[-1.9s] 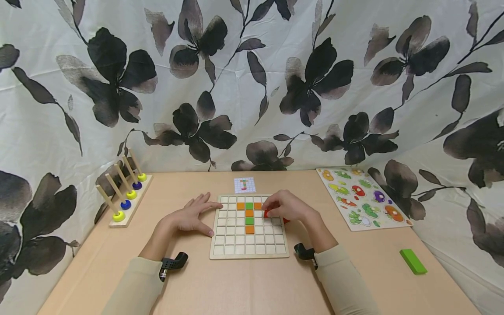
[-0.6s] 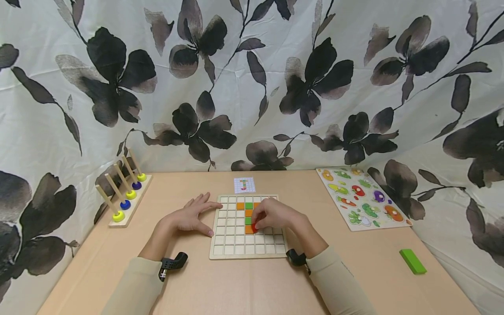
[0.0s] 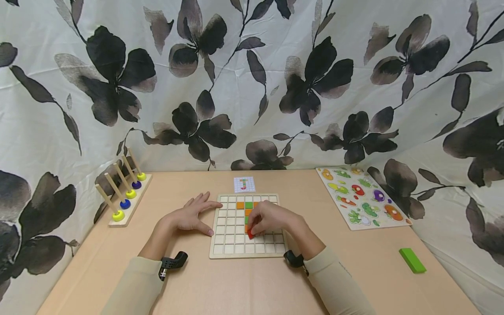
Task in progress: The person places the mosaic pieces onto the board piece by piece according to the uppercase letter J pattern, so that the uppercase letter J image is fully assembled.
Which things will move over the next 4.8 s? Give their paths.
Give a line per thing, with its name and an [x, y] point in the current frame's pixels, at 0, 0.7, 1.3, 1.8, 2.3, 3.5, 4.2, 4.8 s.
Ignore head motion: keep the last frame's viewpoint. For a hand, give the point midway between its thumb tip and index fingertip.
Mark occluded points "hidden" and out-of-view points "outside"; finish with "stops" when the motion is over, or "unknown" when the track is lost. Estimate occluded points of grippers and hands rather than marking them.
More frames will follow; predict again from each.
right hand: [249, 235] [248, 240] [247, 241] [247, 241] [246, 233] [277, 211] [286, 217] [285, 220]

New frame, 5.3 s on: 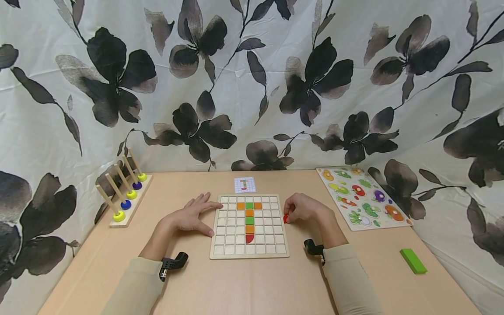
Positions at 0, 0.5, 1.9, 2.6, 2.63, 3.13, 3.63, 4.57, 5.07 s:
red quarter-circle mosaic piece: [286, 218] [286, 218] [264, 215] [252, 221] [251, 222] [245, 228] [242, 233] [241, 238] [240, 239]
right hand: [286, 220] [286, 219] [262, 214] [249, 222] [248, 222] [242, 228] [240, 233] [237, 239] [236, 244]

